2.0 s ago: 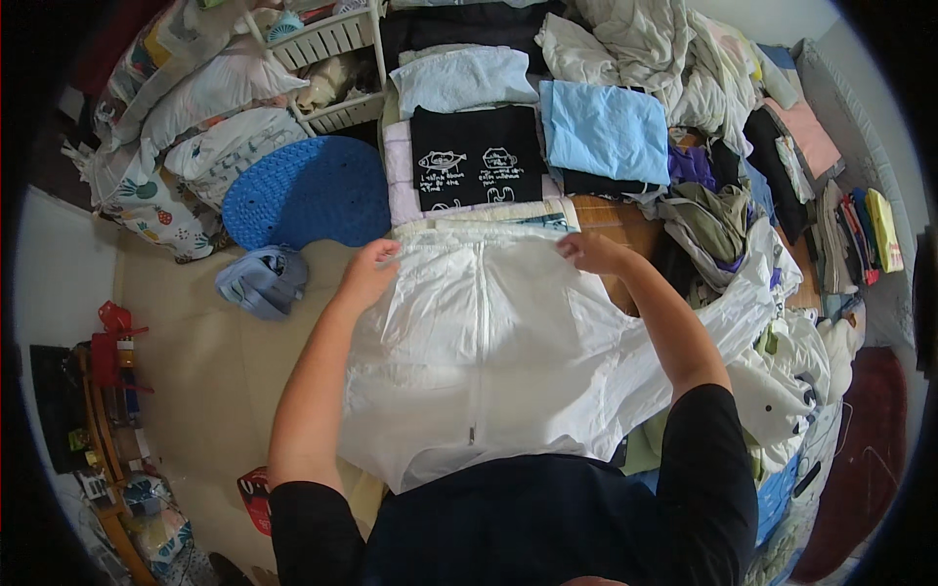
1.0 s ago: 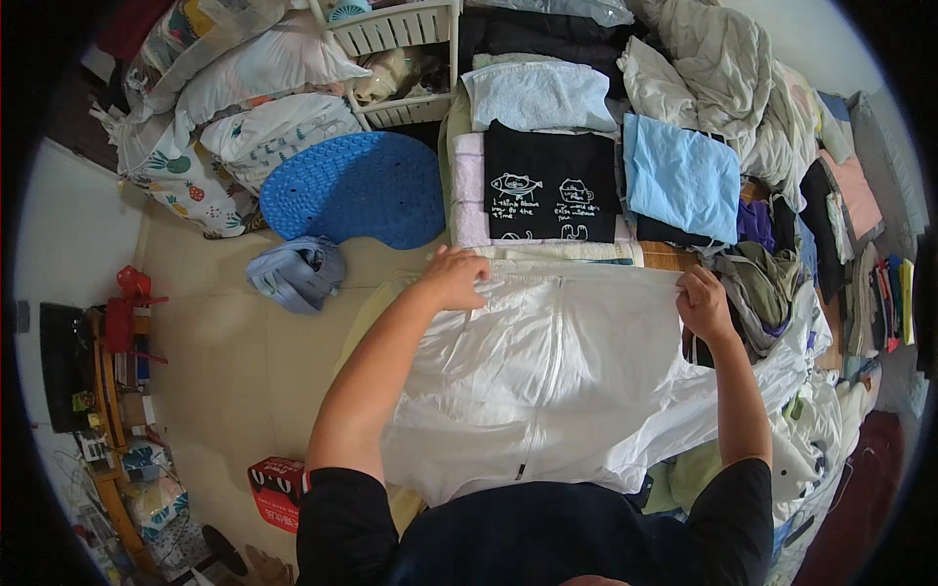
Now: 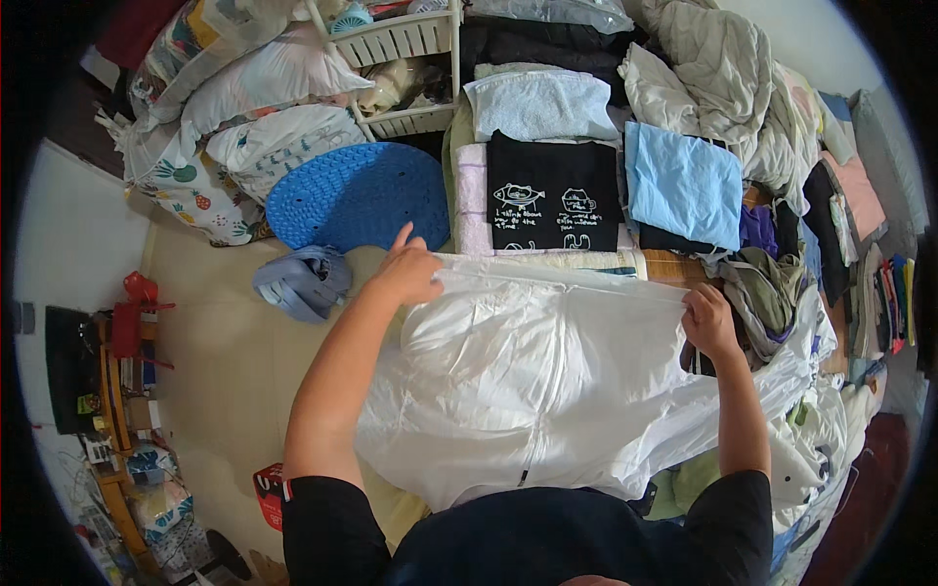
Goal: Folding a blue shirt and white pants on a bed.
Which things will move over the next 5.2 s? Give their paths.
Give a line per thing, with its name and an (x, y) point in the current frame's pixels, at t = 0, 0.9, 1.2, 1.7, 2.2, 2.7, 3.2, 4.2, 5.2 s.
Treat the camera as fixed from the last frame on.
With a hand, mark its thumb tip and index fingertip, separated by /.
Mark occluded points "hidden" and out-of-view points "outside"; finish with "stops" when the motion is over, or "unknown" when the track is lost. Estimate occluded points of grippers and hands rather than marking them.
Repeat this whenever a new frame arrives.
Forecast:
white zip-up jacket: (545, 378) (553, 334) (549, 343) (534, 362) (533, 359) (520, 349) (526, 348) (525, 354) (542, 356)
left hand: (441, 282)/(435, 274) (453, 190)/(450, 193) (471, 226)/(467, 198) (535, 457)/(543, 421) (492, 415)/(483, 381) (492, 435)/(479, 399) (381, 330)/(396, 332) (365, 302)/(359, 303) (414, 399)/(390, 369)
right hand: (695, 311)/(693, 303) (674, 261)/(676, 257) (664, 268)/(666, 255) (537, 283)/(546, 249) (487, 262)/(489, 226) (467, 231)/(464, 202) (443, 480)/(430, 450) (440, 502)/(428, 482) (659, 377)/(659, 384)

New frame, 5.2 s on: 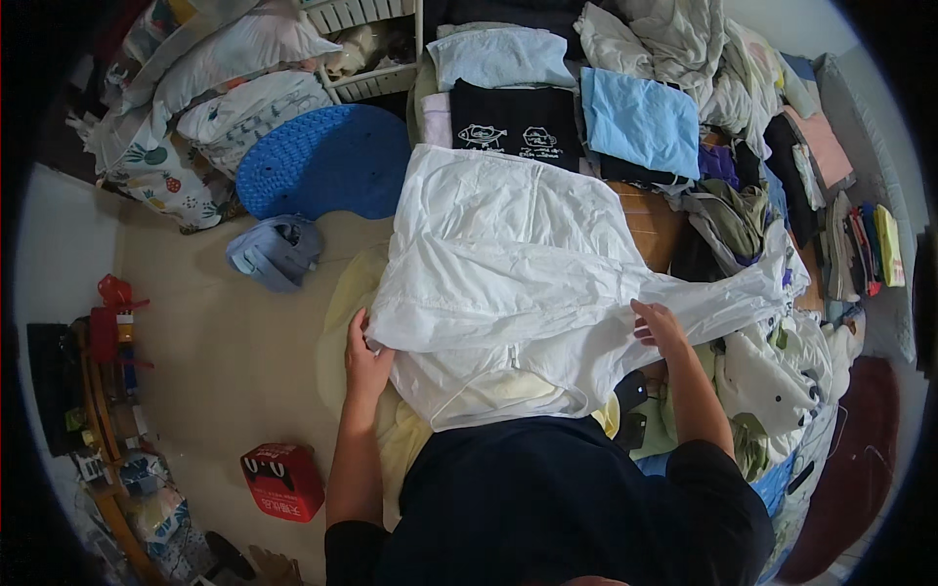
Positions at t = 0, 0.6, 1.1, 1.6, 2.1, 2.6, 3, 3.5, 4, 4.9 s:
white zip-up jacket: (516, 286) (511, 281) (512, 279) (520, 290) (518, 291) (496, 288) (504, 287) (504, 288) (496, 278) (500, 296)
left hand: (392, 339)/(366, 310) (384, 338)/(368, 318) (410, 356)/(389, 333) (400, 370)/(386, 345) (405, 373)/(401, 338) (409, 384)/(398, 348) (411, 391)/(398, 353) (476, 372)/(488, 351) (494, 383)/(504, 365) (501, 377)/(486, 329)
right hand: (634, 304)/(634, 313) (690, 265)/(689, 266) (707, 259)/(710, 256) (742, 294)/(746, 283) (583, 209)/(587, 198) (429, 176)/(462, 162) (508, 168)/(510, 165) (468, 155)/(479, 161) (466, 156)/(475, 146) (451, 183)/(445, 153)

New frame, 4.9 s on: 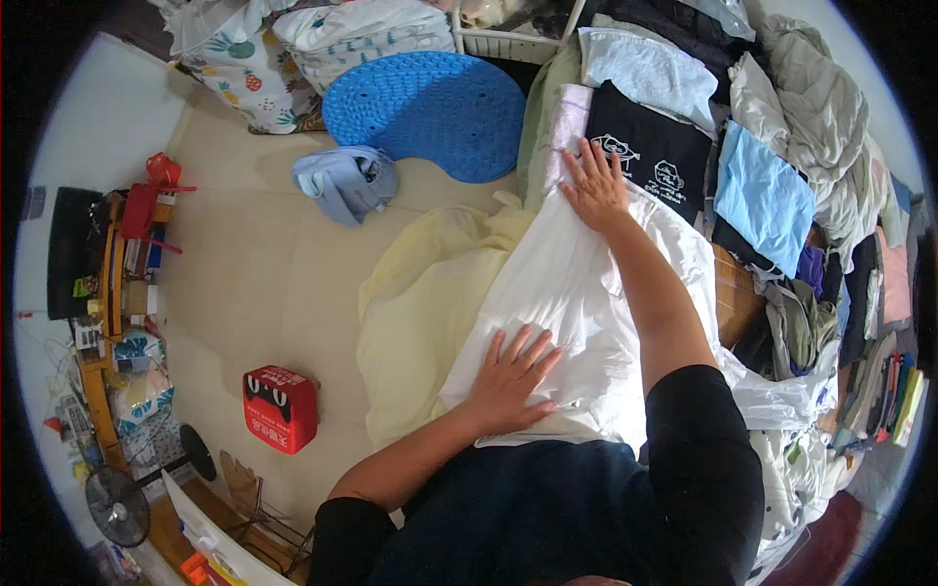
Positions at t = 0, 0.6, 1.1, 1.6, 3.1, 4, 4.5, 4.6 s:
white zip-up jacket: (579, 322) (594, 321) (607, 328) (600, 321) (591, 313) stops
left hand: (552, 405)/(556, 352) (462, 388)/(451, 356) (539, 379)/(558, 347) (557, 401)/(573, 370) (566, 427)/(574, 412) (579, 425)/(589, 396) (560, 395)/(566, 346) (569, 403)/(580, 352)
right hand: (564, 182)/(567, 149) (522, 372)/(534, 317) (695, 395)/(696, 392) (689, 379)/(677, 383) (640, 276)/(639, 262) (624, 281)/(647, 247) (564, 257)/(579, 217) (573, 241)/(588, 201)

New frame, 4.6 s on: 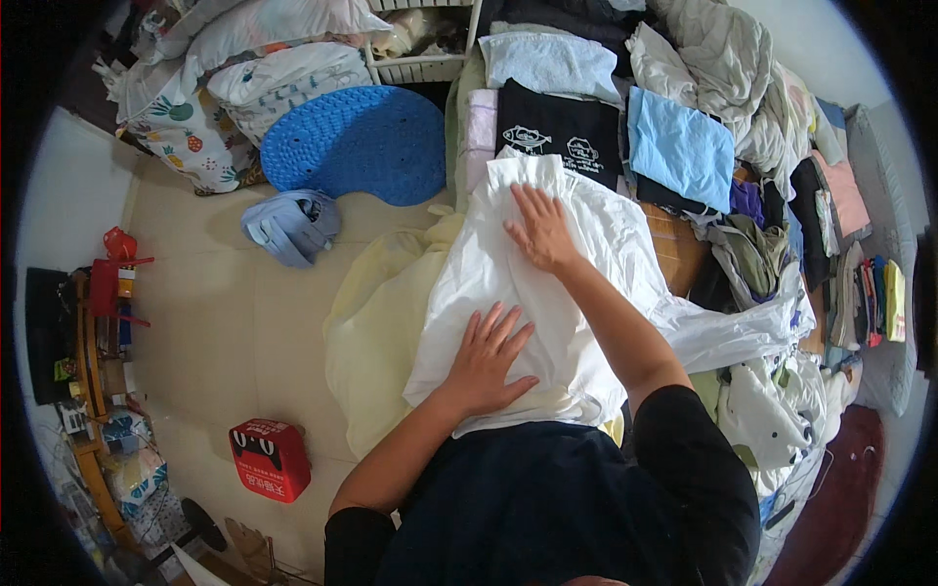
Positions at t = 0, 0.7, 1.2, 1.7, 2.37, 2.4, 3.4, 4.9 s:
white zip-up jacket: (535, 296) (553, 300) (548, 301) (558, 310) (546, 311) (544, 312) (525, 310) (515, 292)
left hand: (533, 377)/(531, 326) (552, 387)/(557, 350) (590, 429)/(595, 394) (614, 472)/(612, 462) (472, 364)/(486, 326) (478, 364)/(497, 329) (432, 322)/(440, 318) (548, 418)/(567, 380)
right hand: (503, 229)/(511, 191) (663, 360)/(665, 370) (687, 350)/(685, 346) (659, 266)/(666, 264) (598, 386)/(602, 349) (599, 395)/(607, 358) (601, 437)/(600, 427) (534, 214)/(536, 183)

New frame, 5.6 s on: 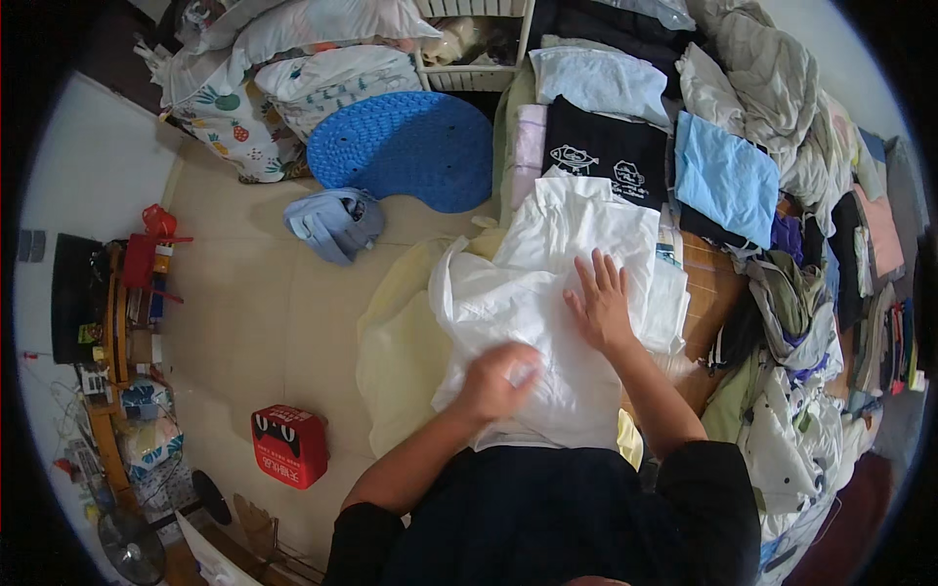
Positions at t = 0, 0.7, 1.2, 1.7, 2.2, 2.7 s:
left hand: (534, 379)/(532, 357) (373, 283)/(375, 282) (408, 277)/(413, 283) (364, 217)/(334, 192) (528, 362)/(550, 330) (475, 355)/(454, 312)
right hand: (567, 299)/(577, 262) (500, 419)/(490, 384) (499, 422)/(490, 389) (500, 426)/(488, 393) (569, 380)/(559, 372) (621, 244)/(620, 251)

